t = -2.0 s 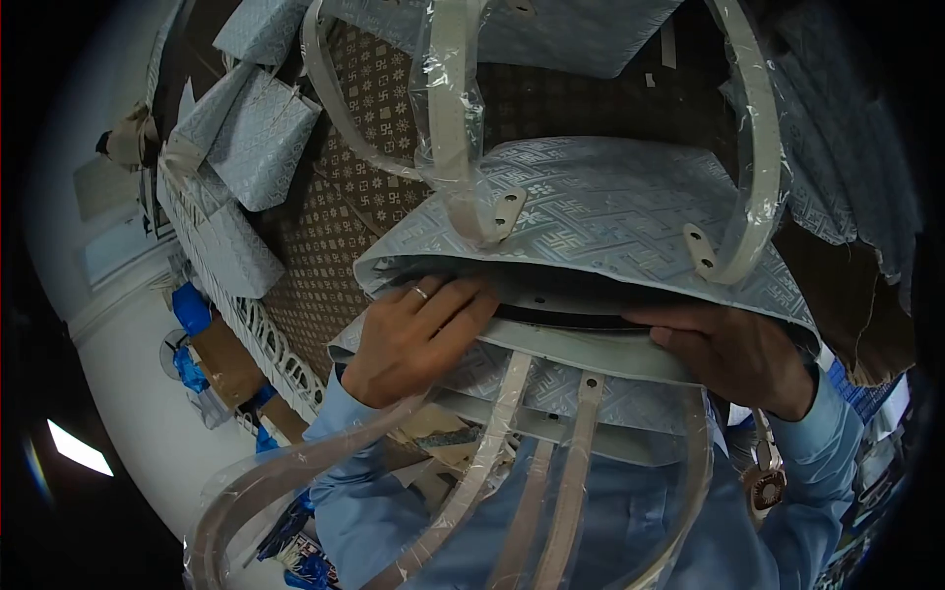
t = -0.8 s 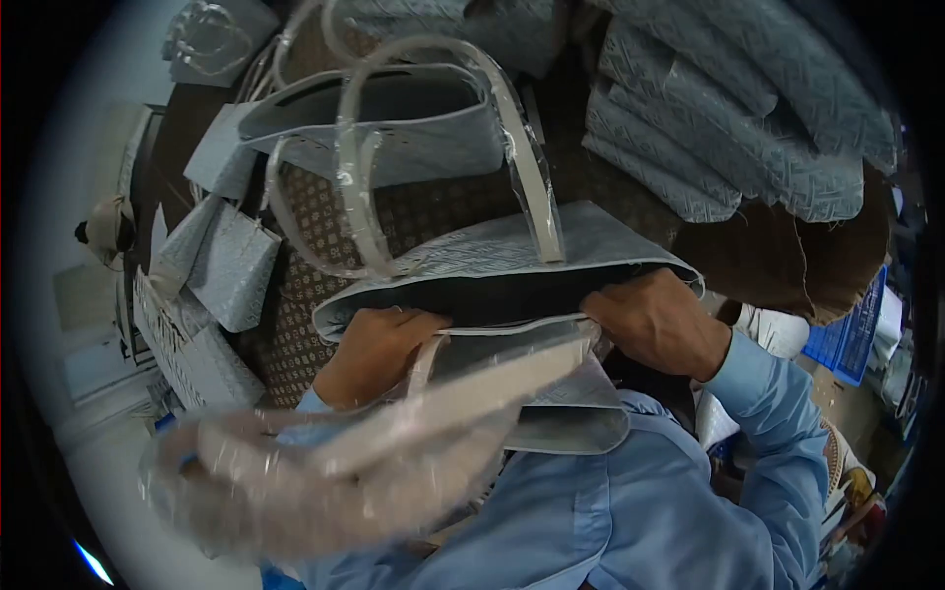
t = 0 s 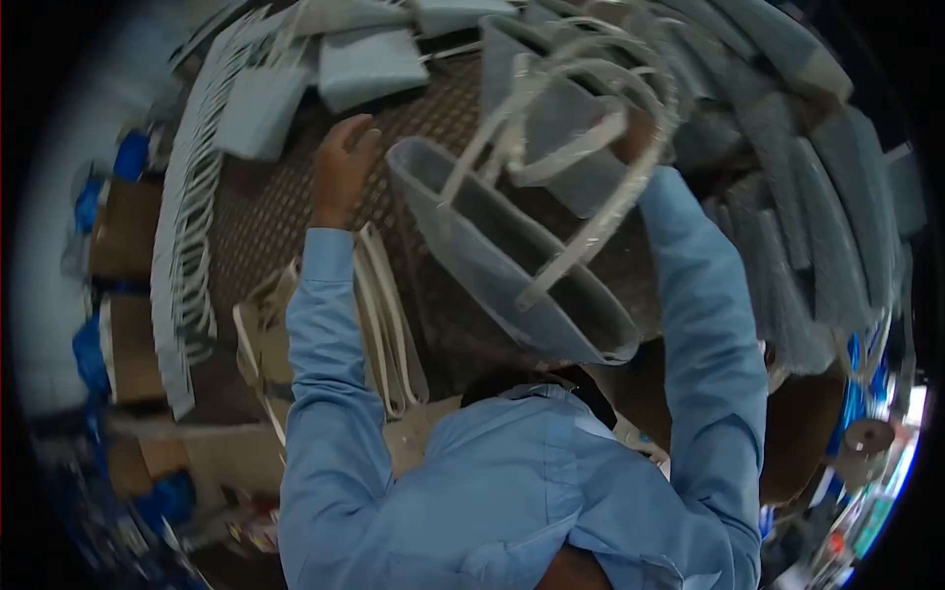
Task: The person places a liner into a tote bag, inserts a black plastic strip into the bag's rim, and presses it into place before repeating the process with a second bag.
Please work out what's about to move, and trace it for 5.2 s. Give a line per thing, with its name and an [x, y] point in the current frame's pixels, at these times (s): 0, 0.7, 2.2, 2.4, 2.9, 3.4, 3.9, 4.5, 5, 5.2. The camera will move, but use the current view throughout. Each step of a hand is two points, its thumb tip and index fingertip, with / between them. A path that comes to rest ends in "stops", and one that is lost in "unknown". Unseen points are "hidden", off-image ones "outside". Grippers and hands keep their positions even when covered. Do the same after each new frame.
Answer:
grey patterned tote bag: [502, 265] [502, 265] [502, 265] [502, 265] [502, 265] [482, 260] [503, 273] [497, 263] [499, 266] [506, 269]
black plastic strip: hidden [310, 393] [268, 158] [248, 134] [486, 88] [334, 223] [418, 171] [499, 179] [517, 187] [520, 186]
black plastic strip: hidden hidden [793, 357] [774, 224] [683, 267] [608, 176] [491, 236] [498, 226] [521, 233] [526, 232]
left hand: [375, 131]/[366, 118] [307, 383]/[301, 401] [296, 209]/[333, 220] [250, 197]/[271, 162] [461, 131]/[473, 142] [353, 265]/[383, 273] [413, 179]/[423, 160] [447, 182]/[457, 160] [461, 179]/[466, 161] [464, 180]/[464, 161]
right hand: [599, 122]/[606, 117] [675, 281]/[676, 274] [721, 421]/[703, 402] [748, 340]/[745, 293] [653, 332]/[652, 325] [600, 292]/[606, 277] [547, 294]/[545, 276] [557, 287]/[555, 268] [571, 301]/[579, 293] [585, 296]/[595, 301]

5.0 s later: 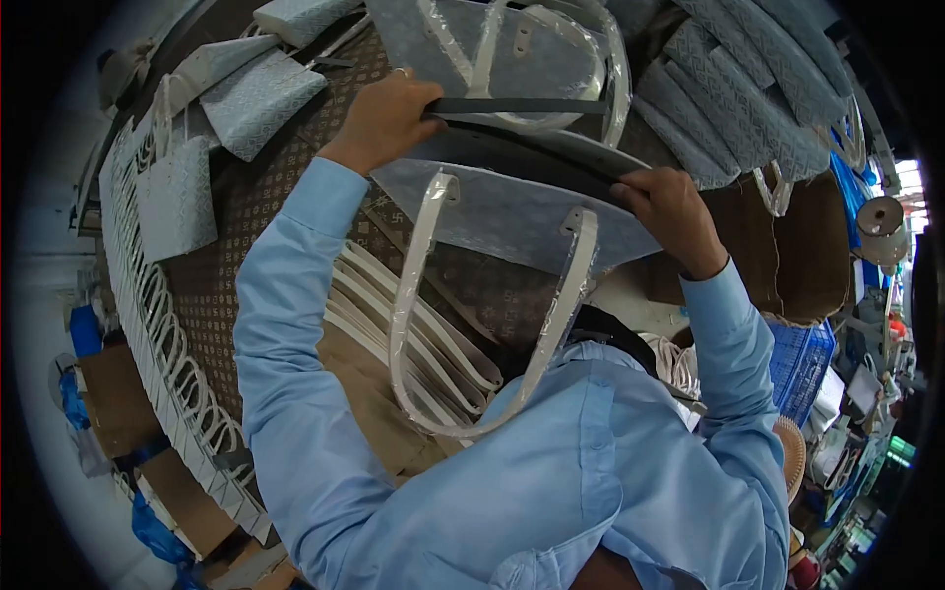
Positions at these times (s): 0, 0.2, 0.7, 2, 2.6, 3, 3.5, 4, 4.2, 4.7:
grey patterned tote bag: [509, 204] [518, 204] [517, 201] [534, 206] [533, 196] [533, 196] [537, 179] [529, 185] [526, 190] [517, 180]
black plastic strip: [502, 106] [504, 104] [507, 103] [547, 109] [450, 102] [573, 169] [562, 154] [543, 188] [541, 198] [517, 201]
black plastic strip: [532, 149] [530, 146] [533, 135] [538, 144] [456, 35] stops
left hand: [438, 125]/[436, 105] [443, 124]/[433, 106] [444, 122]/[437, 104] [524, 135]/[480, 101] [408, 119]/[375, 101] [463, 194]/[480, 158] [527, 175]/[487, 150] [486, 186]/[490, 189] [477, 184]/[483, 188] [454, 194]/[459, 204]
right hand: [619, 190]/[618, 180] [621, 182]/[631, 184] [621, 165]/[636, 166] [597, 156]/[624, 166] [734, 163]/[728, 126] [665, 211]/[628, 135] [624, 172]/[632, 137] [617, 190]/[597, 194] [616, 216]/[596, 213] [611, 210]/[595, 209]

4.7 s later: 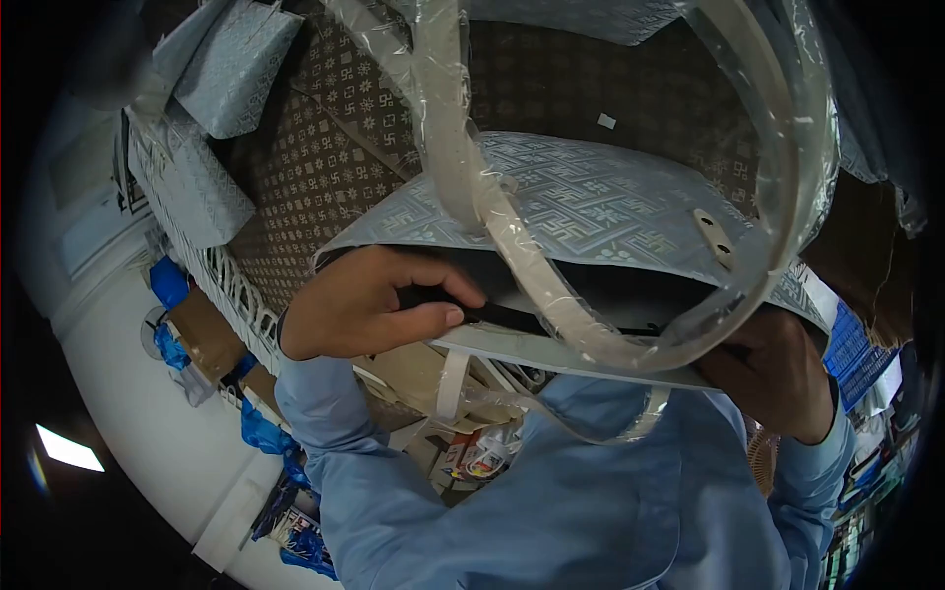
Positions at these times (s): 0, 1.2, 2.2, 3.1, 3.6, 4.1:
grey patterned tote bag: [569, 243] [632, 387] [432, 142] outside [411, 19] outside
black plastic strip: [554, 324] [570, 383] hidden hidden hidden hidden
left hand: [456, 319]/[473, 302] [446, 426]/[498, 396] [376, 139]/[346, 108] [524, 142]/[523, 124] [661, 83]/[514, 76] [591, 100]/[490, 74]
right hand: [697, 351]/[677, 334] [648, 394]/[653, 375] [704, 206]/[745, 198] unknown

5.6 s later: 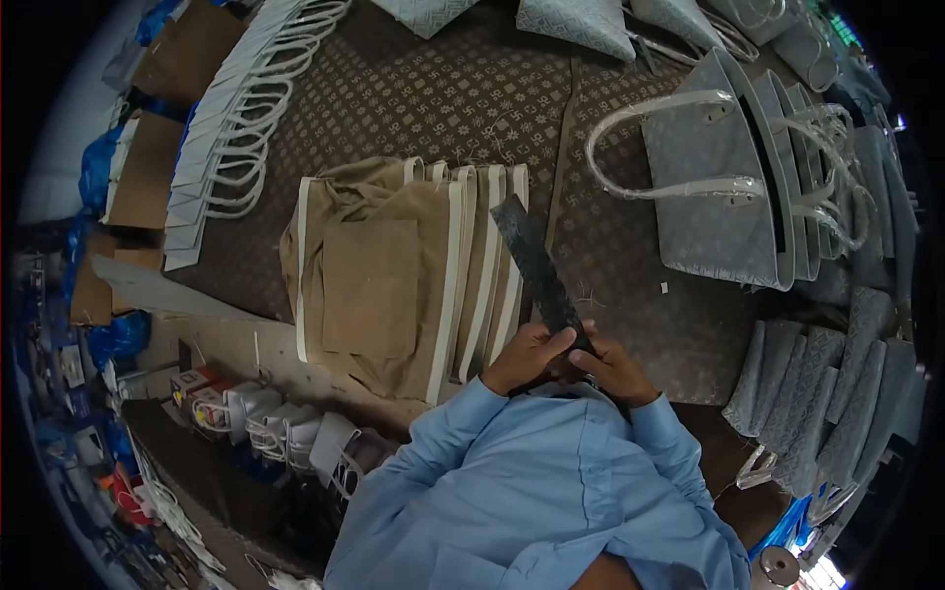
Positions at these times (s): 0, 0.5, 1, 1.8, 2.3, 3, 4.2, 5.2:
grey patterned tote bag: [428, 13] [428, 13] [428, 13] outside outside [790, 367] [697, 426] [653, 399]
black plastic strip: [539, 273] [580, 282] [587, 280] [612, 229] [620, 209] [747, 355] [764, 284] [631, 288]
black plastic strip: [543, 277] [573, 284] [582, 283] [610, 233] [620, 214] [752, 360] [754, 269] [643, 356]
left hand: [570, 335]/[585, 332] [589, 315]/[594, 308] [593, 288]/[595, 283] outside unknown
right hand: [572, 354]/[558, 354] [626, 348]/[607, 362] [626, 320]/[617, 312] [615, 276]/[629, 266] [628, 250]/[639, 259] [737, 396]/[730, 410] [759, 375]/[735, 382] [719, 389]/[723, 377]

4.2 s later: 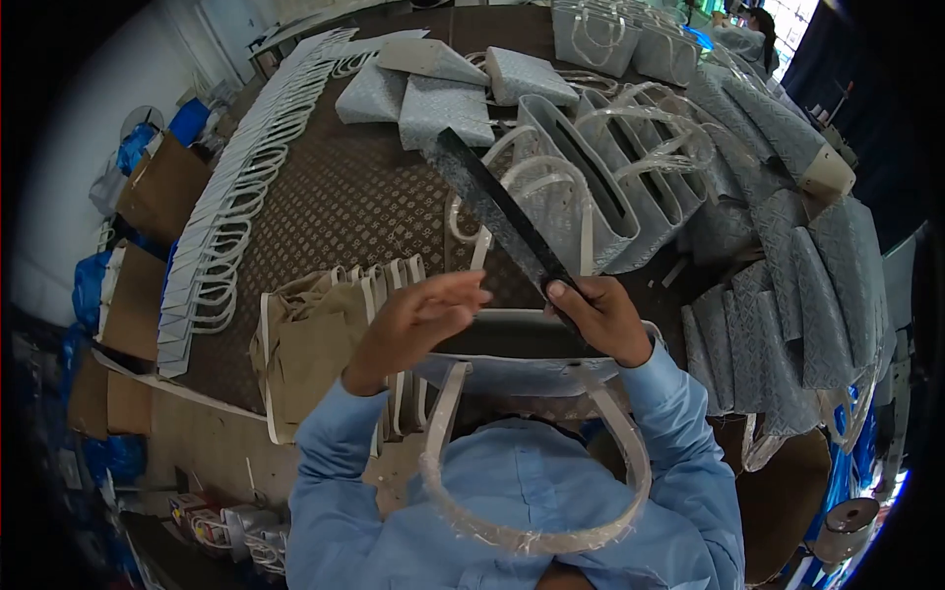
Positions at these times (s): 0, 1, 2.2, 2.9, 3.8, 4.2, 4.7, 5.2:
grey patterned tote bag: [524, 358] [489, 357] [489, 353] [517, 344] [512, 346] [519, 333] [532, 333] [522, 335]
black plastic strip: [505, 221] [432, 278] [466, 306] [481, 300] [468, 304] [416, 298] [525, 300] [520, 354]
black plastic strip: [511, 221] [497, 343] [503, 318] [537, 312] [547, 304] [551, 301] [537, 293] hidden
left hand: [466, 303]/[480, 278] [410, 304]/[405, 293] [447, 320]/[441, 304] [455, 317]/[438, 307] [479, 311]/[466, 296] [420, 309]/[412, 293] [505, 310]/[500, 292] [456, 339]/[465, 338]
right hand: [552, 289]/[551, 313] [579, 344]/[575, 331] [569, 326]/[573, 321] [599, 320]/[618, 320] [542, 318]/[581, 263] [619, 318]/[613, 278] [586, 320]/[585, 298] [582, 354]/[576, 353]

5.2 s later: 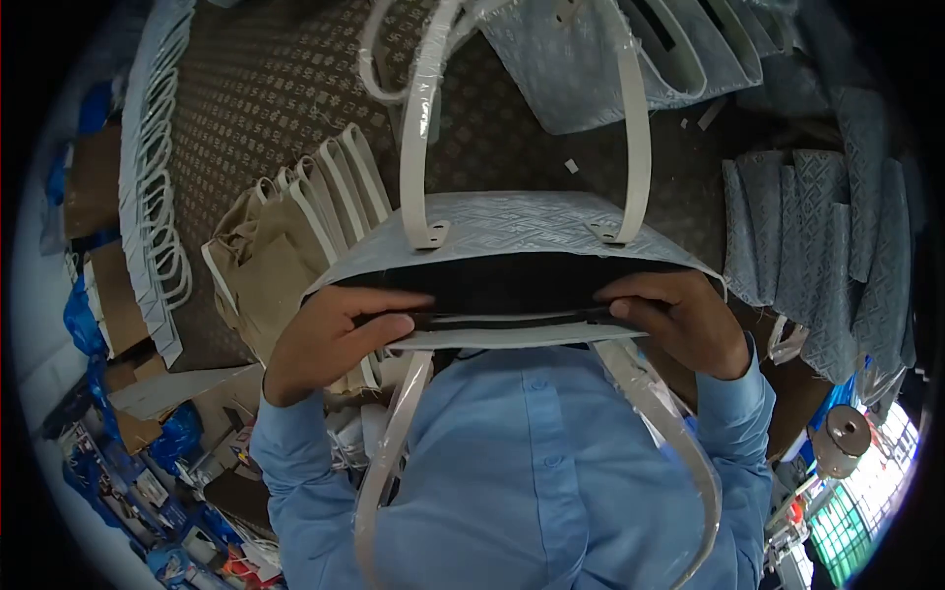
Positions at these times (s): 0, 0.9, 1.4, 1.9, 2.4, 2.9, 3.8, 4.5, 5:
grey patterned tote bag: [517, 258] [518, 269] [510, 255] [516, 255] [710, 287] [735, 190] [748, 221] stops
black plastic strip: [517, 323] [506, 340] [509, 361] [518, 355] hidden hidden hidden hidden hidden
black plastic strip: hidden hidden hidden hidden [777, 309] [788, 159] [796, 227] stops
dark scissors: hidden hidden hidden hidden hidden hidden outside outside [397, 18]
left hand: [409, 324]/[426, 302] [402, 343]/[427, 334] [395, 385]/[420, 349] [430, 376]/[422, 363] [702, 398]/[720, 384] [500, 264]/[499, 215] [304, 130]/[310, 124] outside outside
right hand: [616, 310]/[606, 299] [603, 337]/[595, 325] [625, 375]/[597, 356] [602, 368]/[610, 355] [761, 455]/[772, 466] [800, 261]/[810, 254] [494, 147]/[503, 117] [490, 137]/[496, 113] [488, 137]/[493, 110]

